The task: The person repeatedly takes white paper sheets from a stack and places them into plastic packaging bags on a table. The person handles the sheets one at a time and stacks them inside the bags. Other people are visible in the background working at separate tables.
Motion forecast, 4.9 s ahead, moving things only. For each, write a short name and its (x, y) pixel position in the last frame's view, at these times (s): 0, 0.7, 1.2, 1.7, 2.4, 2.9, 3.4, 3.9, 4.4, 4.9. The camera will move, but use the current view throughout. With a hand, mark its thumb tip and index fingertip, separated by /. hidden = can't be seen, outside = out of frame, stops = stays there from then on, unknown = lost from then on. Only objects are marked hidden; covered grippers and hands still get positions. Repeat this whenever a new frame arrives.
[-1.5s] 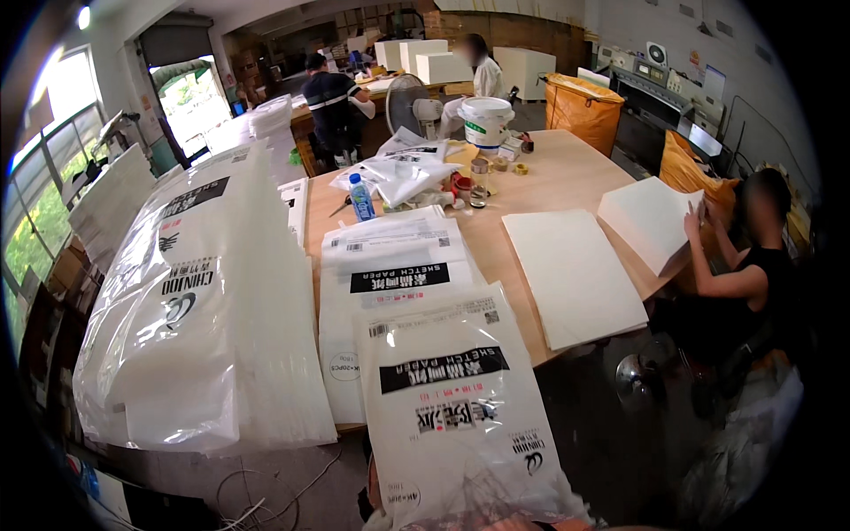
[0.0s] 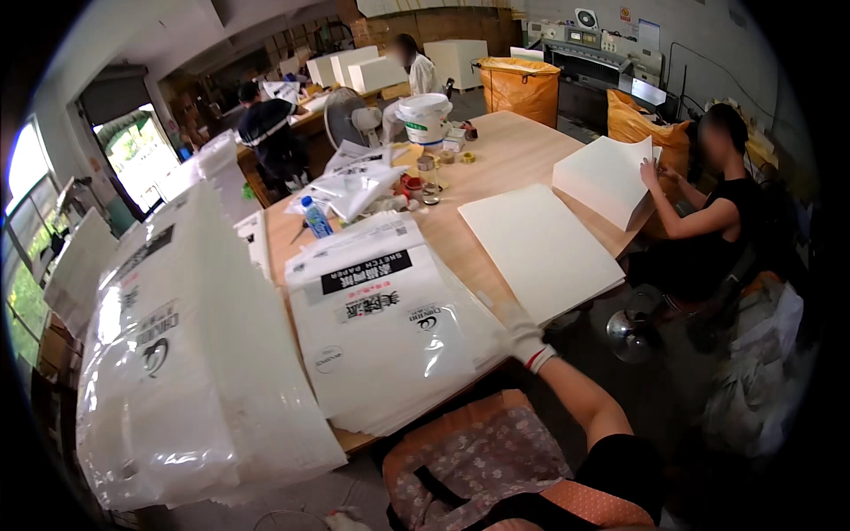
printed plastic sketch paper bag: (385, 325) (385, 325) (385, 325) (385, 325) (364, 321) (387, 304) (401, 286) (447, 366) (456, 389) (319, 333)
white paper sheets: (539, 248) (538, 275) (540, 345) (544, 336) (490, 374) (477, 365) (451, 383) (457, 386) (455, 387) (319, 331)
left hand: (335, 510)/(335, 506) (503, 342)/(508, 337) (539, 414)/(529, 376) (375, 334)/(367, 313) (378, 322)/(377, 308) (464, 353)/(460, 342) (368, 386)/(361, 372) (416, 499)/(412, 488) (412, 505)/(414, 503) (216, 530)/(218, 499)
right hand: (483, 340)/(487, 307) (546, 326)/(545, 316) (559, 369)/(548, 365) (586, 394)/(581, 390) (528, 418)/(544, 408) (511, 351)/(530, 333) (502, 323)/(506, 317) (573, 417)/(562, 417) (578, 441)/(580, 437) (455, 372)/(431, 354)

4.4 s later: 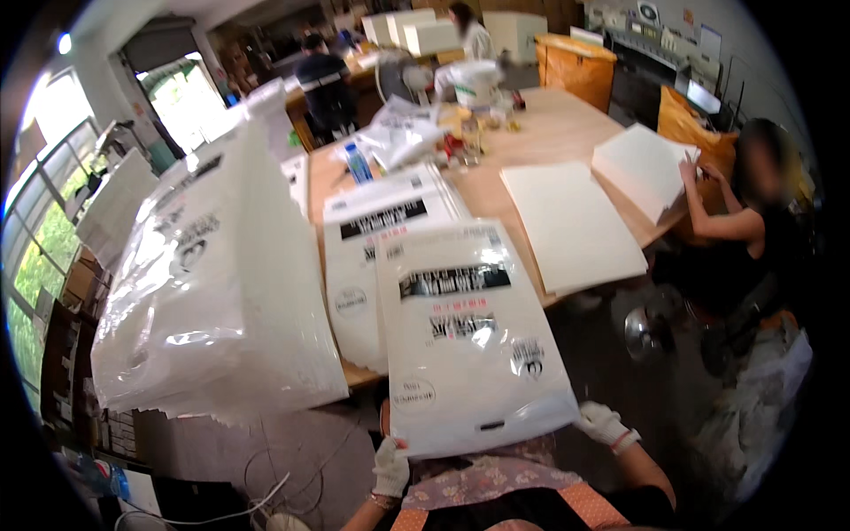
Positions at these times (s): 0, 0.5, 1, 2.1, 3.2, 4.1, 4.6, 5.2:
printed plastic sketch paper bag: (467, 339) (341, 258) (177, 254) stops
printed plastic sketch paper bag: (361, 263) (361, 263) (361, 263) (361, 263) (398, 263) (438, 233) (466, 358) (444, 314)
white paper sheets: (467, 339) (338, 261) hidden hidden hidden hidden hidden hidden
white paper sheets: (571, 226) (571, 226) (571, 226) (556, 302) (498, 340) (468, 344) (468, 368) (444, 315)
left hand: (403, 447)/(405, 445) (205, 403)/(217, 376) (145, 397)/(141, 391) (516, 314)/(520, 305) (410, 276)/(415, 278) (386, 306)/(379, 293) (402, 449)/(404, 440) (406, 368)/(408, 364)
right hand: (575, 419)/(578, 416) (464, 309)/(446, 291) (298, 329)/(281, 318) (619, 309)/(617, 305) (544, 382)/(548, 374) (531, 281)/(531, 279) (551, 441)/(545, 435) (518, 371)/(506, 365)

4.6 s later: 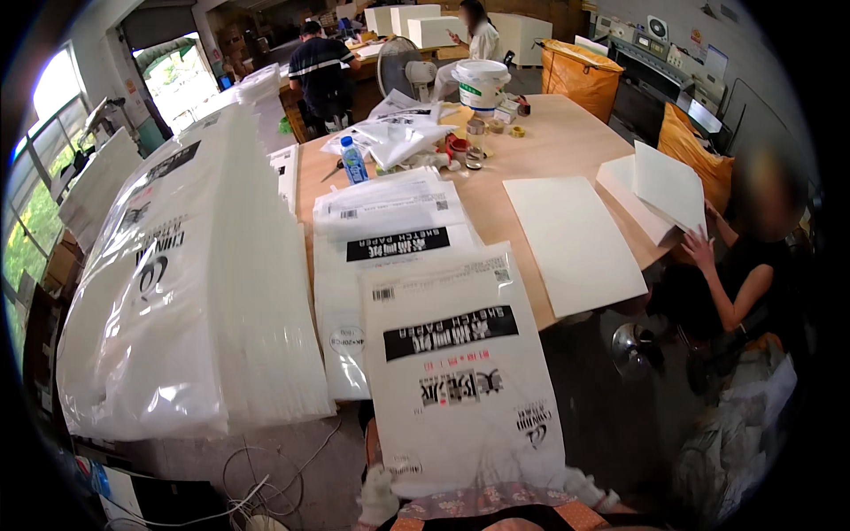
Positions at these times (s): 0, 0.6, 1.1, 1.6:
printed plastic sketch paper bag: (458, 378) (438, 333) (140, 223) (144, 247)
white paper sheets: (460, 388) (477, 440) (123, 241) hidden
left hand: (389, 468)/(390, 459) (409, 411)/(411, 408) (29, 358)/(26, 353) (394, 387)/(390, 368)
right hand: (546, 466)/(540, 459) (514, 395)/(500, 387) (235, 353)/(229, 351) (500, 337)/(504, 318)

